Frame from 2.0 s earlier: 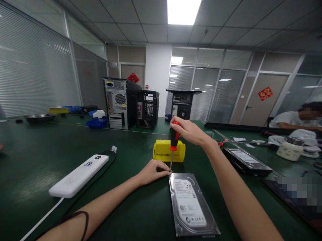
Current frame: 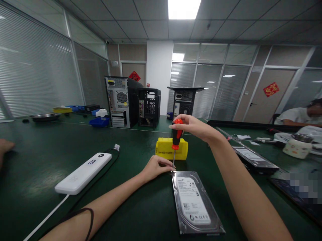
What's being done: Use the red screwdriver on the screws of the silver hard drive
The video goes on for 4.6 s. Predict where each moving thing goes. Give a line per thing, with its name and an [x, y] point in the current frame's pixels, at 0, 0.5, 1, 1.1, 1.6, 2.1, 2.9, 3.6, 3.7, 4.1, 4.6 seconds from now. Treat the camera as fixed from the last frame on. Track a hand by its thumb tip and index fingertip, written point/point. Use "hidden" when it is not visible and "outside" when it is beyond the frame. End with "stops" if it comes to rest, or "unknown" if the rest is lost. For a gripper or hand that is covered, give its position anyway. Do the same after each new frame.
red and black screwdriver: [176, 139] [180, 140] [180, 140] [179, 140] [183, 142] [179, 141] [177, 139] [175, 139] [176, 139] [176, 140] [179, 140]
left hand: [175, 170]/[175, 168] [169, 155]/[174, 163] [168, 154]/[172, 160] [170, 158]/[172, 161] [172, 168]/[174, 165] [172, 168]/[174, 164] [173, 168]/[176, 164] [173, 169]/[177, 165] stops
right hand: [172, 128]/[173, 124] [171, 127]/[176, 130] [176, 129]/[171, 123] [173, 127]/[171, 125] [180, 131]/[183, 127] [173, 129]/[176, 128] [173, 126]/[175, 120] [177, 123]/[169, 119] [176, 121]/[172, 120] [177, 123]/[173, 122] [176, 123]/[179, 123]

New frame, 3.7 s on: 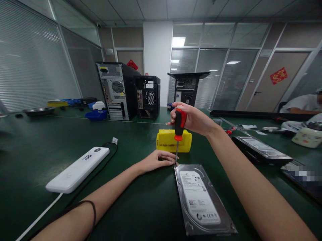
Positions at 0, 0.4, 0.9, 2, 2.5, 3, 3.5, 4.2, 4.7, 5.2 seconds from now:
red and black screwdriver: [179, 130] [180, 131] [183, 132] [185, 133] [186, 136] [186, 134] stops
left hand: [176, 164]/[180, 159] [175, 166]/[180, 159] [175, 166]/[179, 159] [174, 158]/[176, 149] [175, 160]/[177, 151] [175, 161]/[175, 147] [176, 161]/[176, 150] [177, 163]/[179, 156] [175, 167]/[180, 157] [175, 168]/[174, 164]
right hand: [180, 108]/[174, 107] [181, 110]/[176, 110] [180, 110]/[183, 110] [179, 116]/[176, 110] [184, 124]/[182, 123] [179, 118]/[182, 122] [178, 115]/[179, 115] [175, 116]/[177, 117] [175, 114]/[177, 117] [183, 117]/[178, 106]

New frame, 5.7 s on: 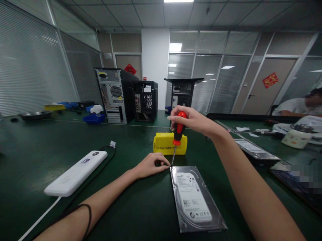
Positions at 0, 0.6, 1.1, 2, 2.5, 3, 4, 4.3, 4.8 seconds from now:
right hand: [171, 120]/[171, 119] [171, 121]/[171, 119] [174, 122]/[173, 116] [174, 121]/[174, 120] [177, 123]/[173, 116] [172, 122]/[172, 122] [171, 124]/[172, 114] [173, 121]/[173, 116] [174, 123]/[175, 116]

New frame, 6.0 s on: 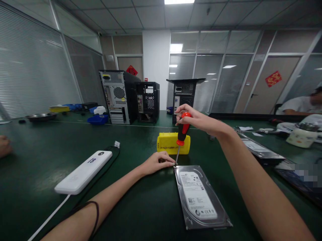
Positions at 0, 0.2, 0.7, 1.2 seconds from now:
right hand: [179, 122]/[176, 114] [179, 123]/[176, 114] [174, 123]/[175, 121] [174, 122]/[171, 121]

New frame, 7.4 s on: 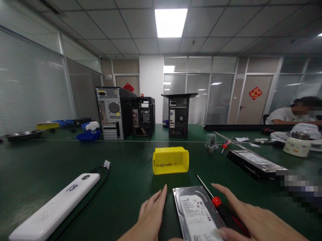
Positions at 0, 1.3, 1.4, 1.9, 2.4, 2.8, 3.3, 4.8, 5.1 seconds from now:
red and black screwdriver: [221, 209] [200, 124] [200, 126] [191, 137] [209, 146] [208, 159] [205, 163] [171, 152] [171, 151]
left hand: outside/[166, 187] [169, 226]/[157, 189] [169, 219]/[156, 186] [168, 220]/[157, 181] [153, 170]/[149, 157] [157, 180]/[156, 156] [155, 178]/[149, 155] [159, 190]/[163, 191] [159, 190]/[163, 191]
right hand: [223, 222]/[216, 187] [208, 103]/[203, 109] [210, 110]/[203, 113] [183, 115]/[185, 119] [188, 133]/[191, 137] [187, 151]/[191, 157] [184, 151]/[190, 156] [170, 127]/[173, 136] [171, 127]/[173, 135]

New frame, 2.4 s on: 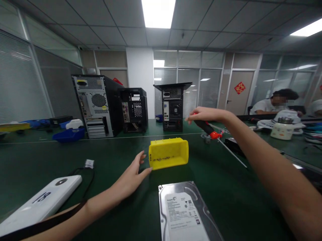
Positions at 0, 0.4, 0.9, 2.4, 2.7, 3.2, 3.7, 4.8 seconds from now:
red and black screwdriver: [211, 132] [211, 147] [208, 151] [173, 140] [172, 139] [170, 140] [158, 141] [161, 139]
left hand: [150, 165]/[144, 152] [156, 176]/[152, 150] [153, 175]/[144, 150] [158, 188]/[163, 188] [159, 187]/[164, 188] [159, 188]/[163, 187] [158, 187]/[163, 183] [155, 194]/[157, 182]
right hand: [187, 120]/[190, 125] [187, 141]/[192, 147] [184, 140]/[191, 145] [170, 109]/[173, 121] [170, 108]/[173, 120] [167, 110]/[167, 120] [152, 117]/[147, 116] [150, 123]/[151, 121]

